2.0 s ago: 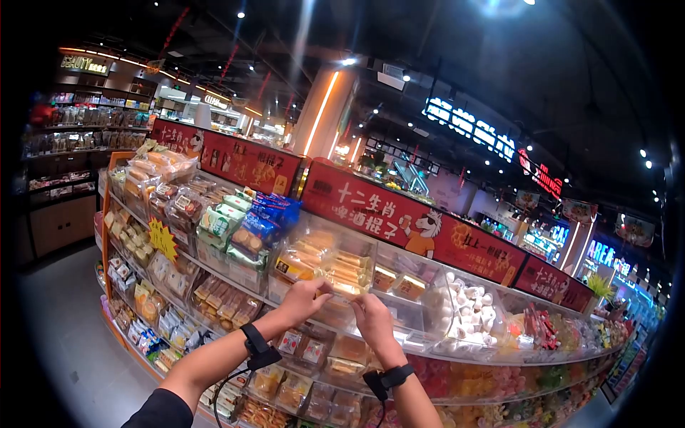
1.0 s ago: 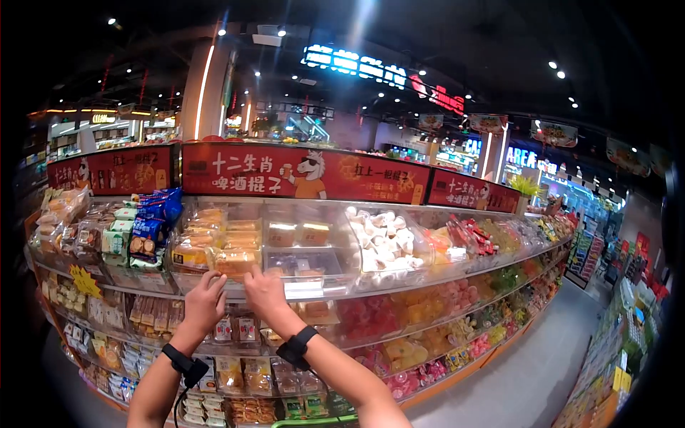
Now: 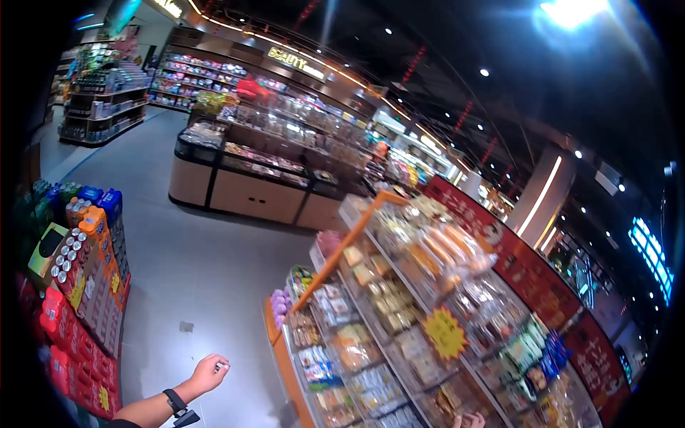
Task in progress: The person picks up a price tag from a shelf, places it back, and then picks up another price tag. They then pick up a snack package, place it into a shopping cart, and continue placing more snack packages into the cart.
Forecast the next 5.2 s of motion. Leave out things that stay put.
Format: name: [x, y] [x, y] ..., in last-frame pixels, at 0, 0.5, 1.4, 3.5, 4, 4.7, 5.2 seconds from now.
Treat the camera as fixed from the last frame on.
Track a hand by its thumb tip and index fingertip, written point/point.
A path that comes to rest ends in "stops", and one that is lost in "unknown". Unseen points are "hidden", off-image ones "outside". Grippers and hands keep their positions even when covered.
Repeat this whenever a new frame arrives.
left hand: [227, 368]/[227, 366] [214, 240]/[217, 247] [301, 185]/[302, 189] [507, 313]/[506, 315] [535, 360]/[534, 362] [574, 406]/[573, 408] [584, 427]/outside
right hand: [457, 417]/[467, 415] [364, 288]/[366, 291] [331, 202]/[337, 203] [514, 307]/[514, 308] [549, 357]/[548, 356] [582, 416]/[585, 420] unknown

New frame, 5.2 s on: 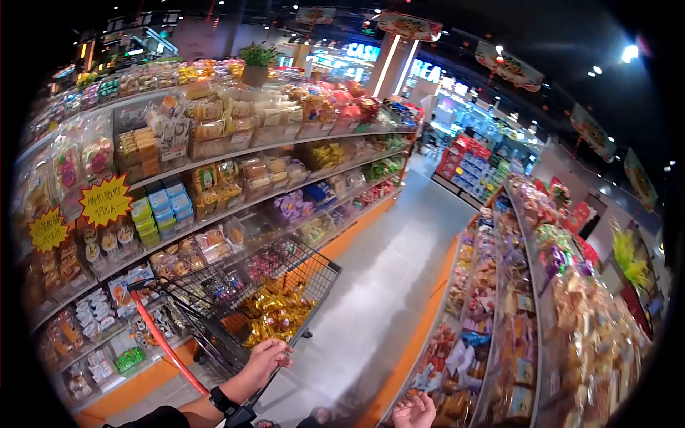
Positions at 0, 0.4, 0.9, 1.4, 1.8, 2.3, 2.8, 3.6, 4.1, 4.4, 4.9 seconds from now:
gold-wrapped snack packet: hidden hidden hidden hidden [266, 302] [269, 247] [284, 233] [318, 205] [296, 220] [273, 221] [263, 235]
left hand: [278, 343]/[282, 345] [252, 325]/[255, 327] [238, 308]/[239, 308] [256, 298]/[254, 302] [263, 295]/[261, 307] [270, 251]/[257, 251] [271, 227]/[268, 225] [308, 205]/[305, 205] [293, 220]/[285, 217] [268, 222]/[264, 219] [257, 237]/[255, 235]
right hand: [424, 396]/[421, 400] [396, 284]/[403, 291] [315, 241]/[313, 242] [265, 298]/[263, 294] [268, 303]/[266, 297] [278, 251]/[275, 244] [293, 242]/[287, 234] [326, 201]/[318, 198] [301, 223]/[297, 218] [280, 223]/[276, 218] [265, 237]/[260, 237]

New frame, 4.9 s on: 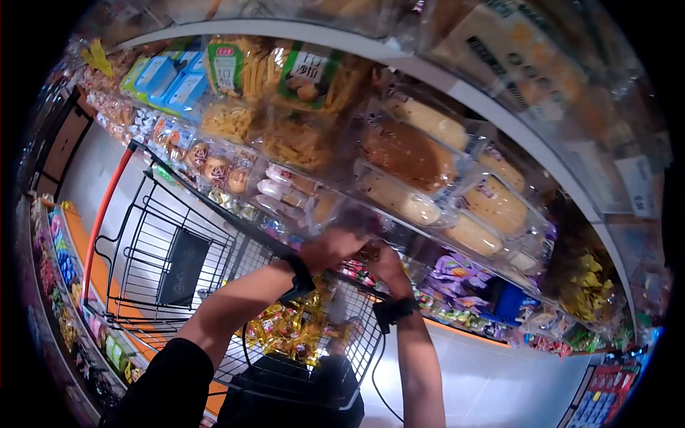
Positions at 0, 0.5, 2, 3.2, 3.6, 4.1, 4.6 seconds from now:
gold-wrapped snack packet: [367, 253] [367, 243] [372, 238] [371, 218] stops
left hand: [352, 246]/[357, 240] [350, 249]/[356, 237] [357, 239]/[360, 228] [357, 228]/[364, 216] [359, 228]/[367, 215] [360, 235]/[367, 221] [361, 232]/[367, 222]
right hand: [365, 259]/[364, 248] [361, 247]/[361, 237] [368, 228]/[372, 225] [379, 255]/[380, 241] [374, 254]/[382, 241] [367, 249]/[379, 239] [374, 247]/[382, 239]

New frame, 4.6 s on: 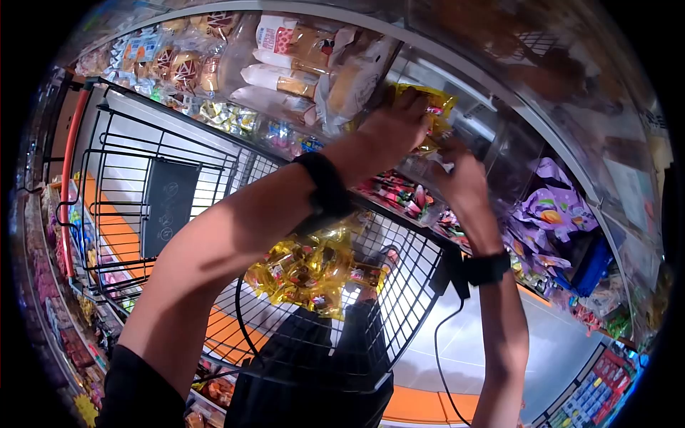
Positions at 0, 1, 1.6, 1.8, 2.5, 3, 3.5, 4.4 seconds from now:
gold-wrapped snack packet: [425, 105] [420, 102] [427, 102] [430, 104] [430, 102] [456, 125] stops
gold-wrapped snack packet: hidden hidden [337, 265] [334, 265] [341, 273] [363, 308] outside hidden
left hand: [410, 133]/[421, 116] [397, 141]/[420, 119] [409, 143]/[423, 134] [404, 148]/[420, 136] [413, 159]/[425, 142] [392, 234]/[404, 206] outside unknown
right hand: [432, 160]/[445, 147] [352, 222]/[362, 211] [336, 274]/[350, 257] [332, 275]/[348, 257] [331, 280]/[359, 262] [377, 314]/[370, 291] outside unknown

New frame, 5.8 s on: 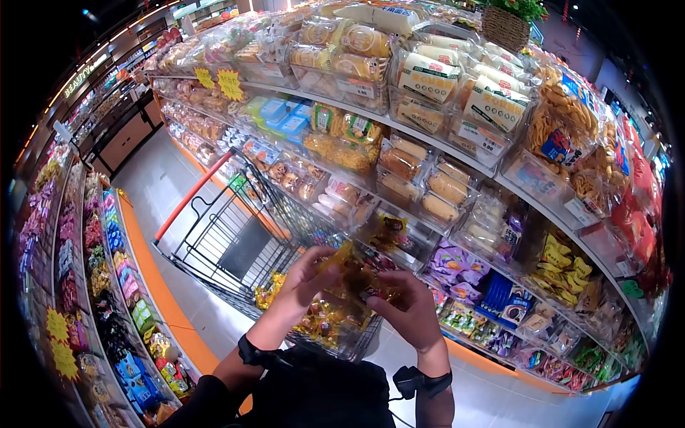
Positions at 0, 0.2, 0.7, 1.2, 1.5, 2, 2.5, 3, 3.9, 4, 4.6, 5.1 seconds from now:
gold-wrapped snack packet: [362, 278] [367, 277] [363, 280] [364, 219] [336, 202] [338, 241] [285, 226] [200, 207] [232, 249] [236, 255] [224, 304] [198, 337]
left hand: [335, 267]/[340, 254] [338, 265]/[345, 262] [348, 262]/[351, 263] [348, 176]/[351, 181] [304, 156]/[315, 161] [307, 242]/[314, 221] [258, 225]/[266, 211] [182, 203]/[196, 200] [221, 238]/[234, 237] [224, 241]/[237, 243] [212, 292]/[225, 289] [184, 322]/[198, 319]
right hand: [372, 303]/[381, 276] [377, 301]/[384, 274] [374, 308]/[377, 295] [379, 252]/[385, 238] [353, 245]/[363, 221] [360, 241]/[374, 219] [307, 240]/[318, 227] [214, 215]/[223, 209] [228, 258]/[247, 250] unknown

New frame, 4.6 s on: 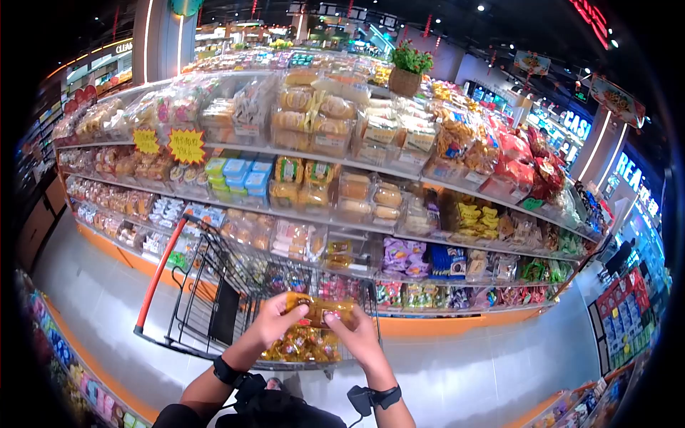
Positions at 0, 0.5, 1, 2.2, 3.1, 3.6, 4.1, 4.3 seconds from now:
gold-wrapped snack packet: [320, 311] [312, 355] [279, 365] [309, 308] [349, 249] [349, 259] [342, 262] [341, 262]
left hand: [305, 308]/[310, 303] [294, 349]/[299, 343] [254, 355]/[264, 350] [291, 301]/[293, 293] [339, 249]/[338, 242] [340, 258]/[342, 254] [335, 264]/[335, 265] [336, 262]/[335, 264]
right hand: [328, 317]/[332, 306] [333, 361]/[332, 351] [306, 371]/[309, 354] [322, 320]/[326, 312] [351, 256]/[356, 248] [354, 267]/[354, 261] [344, 268]/[342, 264] [342, 269]/[344, 267]

